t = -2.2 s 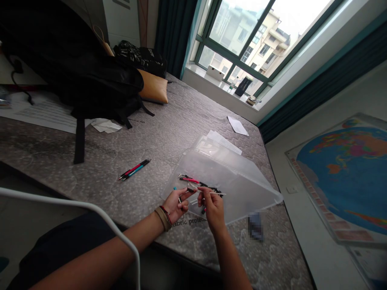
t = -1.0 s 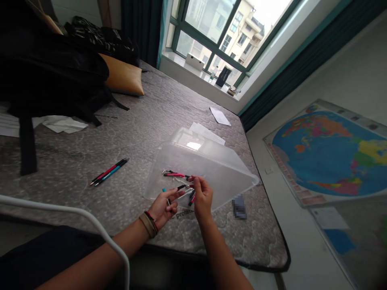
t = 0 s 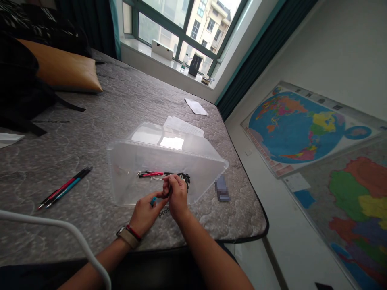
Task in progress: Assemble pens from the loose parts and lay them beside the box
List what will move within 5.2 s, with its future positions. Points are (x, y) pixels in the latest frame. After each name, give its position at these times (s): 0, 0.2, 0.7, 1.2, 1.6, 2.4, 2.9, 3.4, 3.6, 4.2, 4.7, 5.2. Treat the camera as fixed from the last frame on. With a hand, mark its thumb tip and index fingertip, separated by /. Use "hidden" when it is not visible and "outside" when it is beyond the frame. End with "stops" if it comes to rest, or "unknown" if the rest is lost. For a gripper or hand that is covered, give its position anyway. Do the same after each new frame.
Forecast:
blue pen barrel with black grip: (154, 202) (154, 202) (158, 201) (154, 195) (148, 190) (164, 203) (162, 202) (160, 201) (161, 201) (158, 198) (155, 196) (156, 193)
left hand: (168, 199)/(167, 195) (168, 201)/(167, 197) (168, 201)/(168, 199) (162, 194)/(164, 191) (155, 187)/(157, 184) (166, 205)/(170, 202) (165, 204)/(170, 201) (166, 203)/(172, 198) (166, 203)/(172, 199) (163, 199)/(167, 196) (160, 196)/(163, 195) (161, 194)/(164, 191)
right hand: (171, 176)/(165, 180) (171, 181)/(166, 181) (169, 186)/(166, 186) (181, 172)/(176, 171) (168, 182)/(167, 181) (178, 179)/(174, 177) (173, 189)/(172, 186) (171, 189)/(168, 190) (172, 190)/(168, 188) (179, 172)/(182, 170) (158, 193)/(149, 189) (179, 177)/(178, 174)

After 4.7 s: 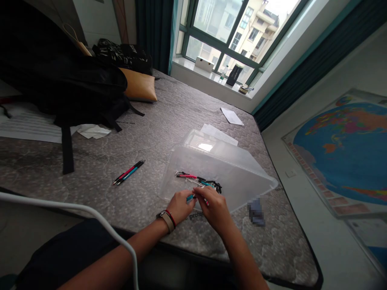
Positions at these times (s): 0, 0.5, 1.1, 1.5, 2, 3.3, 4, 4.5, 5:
blue pen barrel with black grip: (190, 197) (192, 196) (193, 198) (192, 198) (191, 197) (204, 217) hidden hidden (204, 215)
left hand: (195, 199)/(197, 199) (196, 198)/(199, 196) (198, 200)/(200, 198) (197, 201)/(199, 198) (197, 199)/(199, 196) (206, 224)/(210, 217) unknown
right hand: (199, 196)/(191, 190) (216, 185)/(214, 182) (209, 188)/(207, 188) (204, 192)/(204, 193) (209, 185)/(208, 186) (133, 181)/(151, 170) (136, 186)/(152, 175) (145, 182)/(160, 172) (152, 183)/(158, 175)

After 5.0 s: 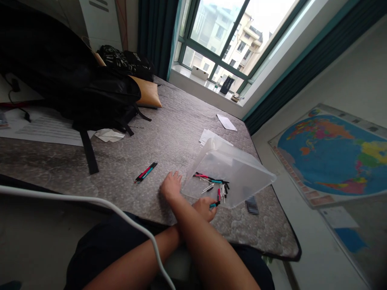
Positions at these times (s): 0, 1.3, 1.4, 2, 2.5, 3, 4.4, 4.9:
blue pen barrel with black grip: (214, 205) (208, 194) (203, 192) (202, 195) (202, 190) (201, 189) (209, 198) (209, 198)
left hand: (216, 208)/(218, 204) (211, 196)/(213, 193) (211, 192)/(213, 189) (205, 196)/(210, 195) (211, 192)/(211, 190) (206, 192)/(209, 188) (208, 200)/(211, 197) (208, 202)/(211, 199)
right hand: (168, 181)/(171, 174) (187, 189)/(183, 186) (212, 188)/(209, 185) (214, 194)/(210, 191) (217, 191)/(215, 186) (219, 190)/(217, 186) (214, 200)/(214, 200) (213, 201)/(213, 200)

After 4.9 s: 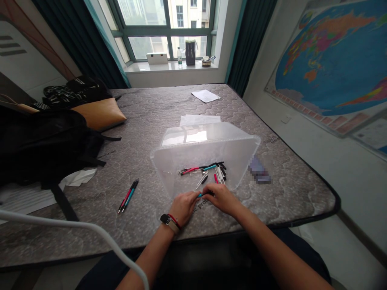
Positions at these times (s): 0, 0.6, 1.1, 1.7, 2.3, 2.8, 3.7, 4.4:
blue pen barrel with black grip: (200, 195) (195, 191) (190, 193) (189, 192) (190, 192) (194, 192) (192, 200) (191, 197)
left hand: (199, 200)/(204, 194) (196, 195)/(200, 187) (196, 191)/(198, 193) (195, 190)/(197, 191) (195, 189)/(198, 191) (200, 192)/(202, 189) (196, 188)/(197, 185) (201, 193)/(202, 192)
right hand: (204, 197)/(203, 196) (209, 187)/(206, 184) (212, 180)/(212, 177) (217, 173)/(215, 176) (217, 177)/(217, 182) (200, 185)/(199, 188) (198, 184)/(198, 186) (208, 173)/(211, 178)

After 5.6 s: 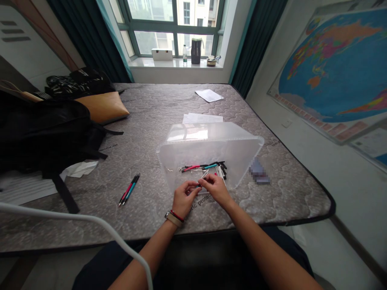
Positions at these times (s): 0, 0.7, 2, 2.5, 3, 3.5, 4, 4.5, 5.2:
blue pen barrel with black grip: (190, 189) (189, 189) (191, 191) (195, 187) (195, 186) (193, 188) (194, 186) (193, 200) (196, 200)
right hand: (200, 180)/(201, 182) (200, 180)/(198, 177) (200, 180)/(200, 178) (202, 179)/(197, 176) (200, 180)/(198, 177) (197, 182)/(196, 180) (200, 178)/(198, 175) (197, 170)/(196, 170) (179, 169)/(179, 170)

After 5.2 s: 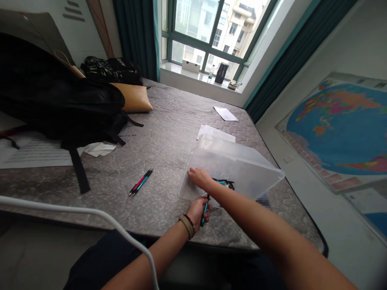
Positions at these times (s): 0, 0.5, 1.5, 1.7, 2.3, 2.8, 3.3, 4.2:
blue pen barrel with black grip: (205, 210) (204, 211) (204, 193) (205, 195) (204, 194) (200, 195) (202, 197) (205, 202)
small silver pen tip: hidden (189, 173) (212, 188) (214, 189) (212, 189) (209, 190) (210, 192) (215, 200)
right hand: (192, 176)/(191, 176) (192, 178)/(192, 179) (219, 187)/(216, 186) (218, 189)/(216, 188) (216, 189)/(213, 188) (212, 190)/(210, 190) (211, 190)/(210, 194) (214, 201)/(215, 203)

